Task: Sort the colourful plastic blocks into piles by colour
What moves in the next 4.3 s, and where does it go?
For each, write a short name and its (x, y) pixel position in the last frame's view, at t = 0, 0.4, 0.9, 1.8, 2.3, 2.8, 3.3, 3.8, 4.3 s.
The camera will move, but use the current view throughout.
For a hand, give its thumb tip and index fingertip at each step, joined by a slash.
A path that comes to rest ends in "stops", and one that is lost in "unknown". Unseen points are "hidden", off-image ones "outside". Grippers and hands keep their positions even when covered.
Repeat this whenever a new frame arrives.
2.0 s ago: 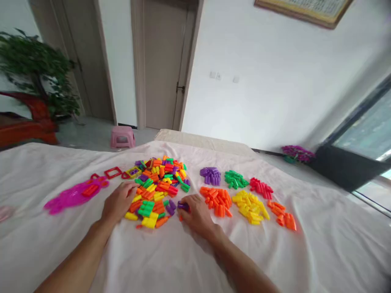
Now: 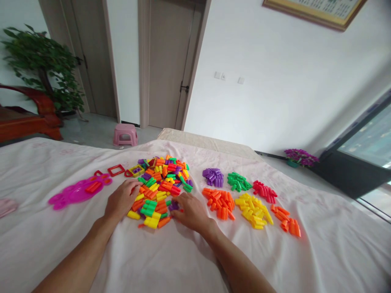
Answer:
pair of purple blocks: (173, 207) (175, 206) (179, 208) (226, 178) (224, 179) hidden hidden hidden hidden
green double block: (187, 187) (187, 187) (187, 187) (187, 187) (187, 187) (184, 189) (196, 181) (244, 181) (243, 186)
left hand: (138, 186)/(141, 185) (138, 186)/(141, 185) (138, 186)/(141, 184) (138, 186)/(141, 185) (137, 184)/(140, 181) (125, 177)/(124, 172) (128, 180)/(128, 177) stops
right hand: (173, 212)/(173, 203) (178, 209)/(176, 208) (182, 213)/(180, 206) (227, 182)/(226, 175) (226, 181)/(222, 176) (185, 191)/(182, 187) (195, 184)/(194, 179) (243, 183)/(246, 180) (244, 187)/(246, 187)

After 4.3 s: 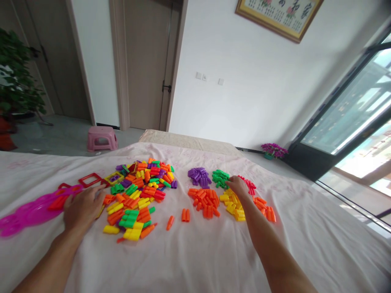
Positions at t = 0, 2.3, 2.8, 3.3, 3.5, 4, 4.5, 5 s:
red double block: (159, 195) (250, 184) hidden hidden hidden hidden hidden hidden
orange double block: (186, 215) (186, 215) (186, 215) (186, 215) (186, 215) (186, 214) (195, 204) (199, 205)
right hand: (228, 183)/(230, 182) (252, 185)/(251, 180) unknown

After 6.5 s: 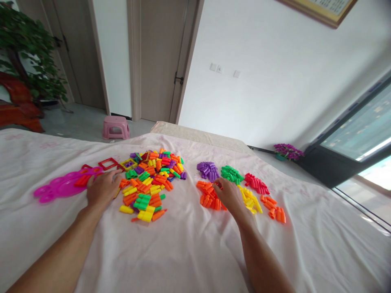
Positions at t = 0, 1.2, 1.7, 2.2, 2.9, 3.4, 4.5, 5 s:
wide orange block: (155, 200) (161, 200) (167, 212) (195, 187) (203, 189) hidden hidden hidden
green single block: (158, 209) (158, 209) (158, 209) (158, 209) (158, 209) (158, 209) (227, 167) (224, 168)
right hand: (216, 185)/(214, 186) (170, 208)/(164, 197) (171, 218)/(165, 211) (196, 191)/(191, 187) (204, 186)/(203, 188) (172, 205)/(169, 205) (229, 166)/(226, 165) (227, 167)/(224, 166)

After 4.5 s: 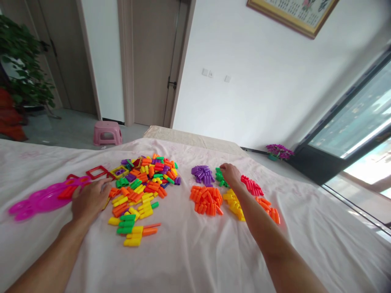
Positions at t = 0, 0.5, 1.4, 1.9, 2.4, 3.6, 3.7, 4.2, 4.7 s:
green single block: (155, 205) (155, 205) (155, 206) (178, 185) (220, 166) hidden hidden hidden hidden
yellow double block: (145, 211) (145, 211) (145, 211) (145, 211) (145, 211) (146, 212) (150, 210) (176, 207) (231, 188)
right hand: (222, 169)/(220, 168) (221, 170)/(218, 169) (158, 208)/(153, 206) (182, 187)/(176, 183) (220, 167)/(219, 164) (146, 221)/(144, 207) (150, 217)/(151, 210) (181, 208)/(174, 200) (236, 187)/(230, 182)

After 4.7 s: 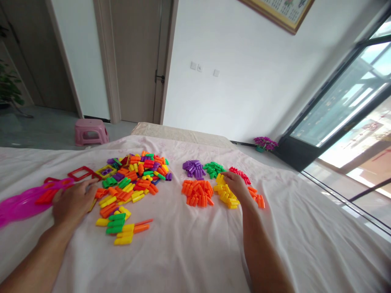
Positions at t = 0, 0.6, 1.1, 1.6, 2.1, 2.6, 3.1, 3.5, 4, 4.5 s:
orange single block: (141, 229) (141, 229) (141, 229) (155, 213) (201, 183) (195, 184) hidden hidden hidden hidden
yellow triple block: (125, 235) (125, 235) (125, 235) (125, 235) (125, 235) (125, 235) (125, 235) (136, 230) (151, 226) (155, 218)
green triple block: (115, 224) (115, 224) (115, 224) (115, 224) (115, 224) (115, 224) (115, 224) (131, 215) (144, 215) (147, 208)
left hand: (96, 184)/(95, 181) (96, 183)/(96, 181) (95, 183)/(97, 181) (95, 183)/(96, 180) (95, 184)/(96, 181) (95, 183)/(97, 180) (95, 184)/(96, 181) (95, 184)/(97, 181) (122, 186)/(127, 182) (146, 205)/(144, 205)
right hand: (226, 178)/(220, 174) (221, 178)/(216, 175) (150, 227)/(143, 221) (159, 214)/(156, 213) (203, 183)/(199, 183) (197, 184)/(191, 183) (145, 233)/(134, 218) (142, 238)/(138, 235) (151, 225)/(152, 219) (156, 212)/(150, 210)

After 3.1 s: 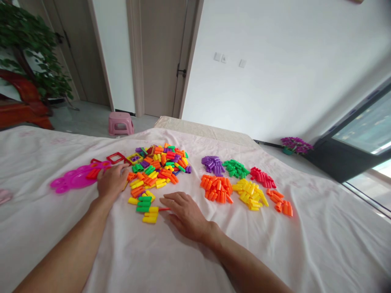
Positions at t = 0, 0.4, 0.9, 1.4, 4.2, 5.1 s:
yellow triple block: (151, 215) (159, 214) (172, 213) (176, 206) (257, 191) (261, 197)
green triple block: (144, 204) (156, 200) (166, 201) (168, 196) (166, 189) (166, 189)
left hand: (127, 168)/(128, 166) (127, 168)/(128, 166) (149, 173)/(153, 170) (169, 193)/(167, 192) unknown
right hand: (169, 217)/(159, 202) (166, 221)/(162, 218) (173, 211)/(174, 206) (178, 201)/(172, 198) (263, 186)/(256, 187) (275, 187)/(266, 183)

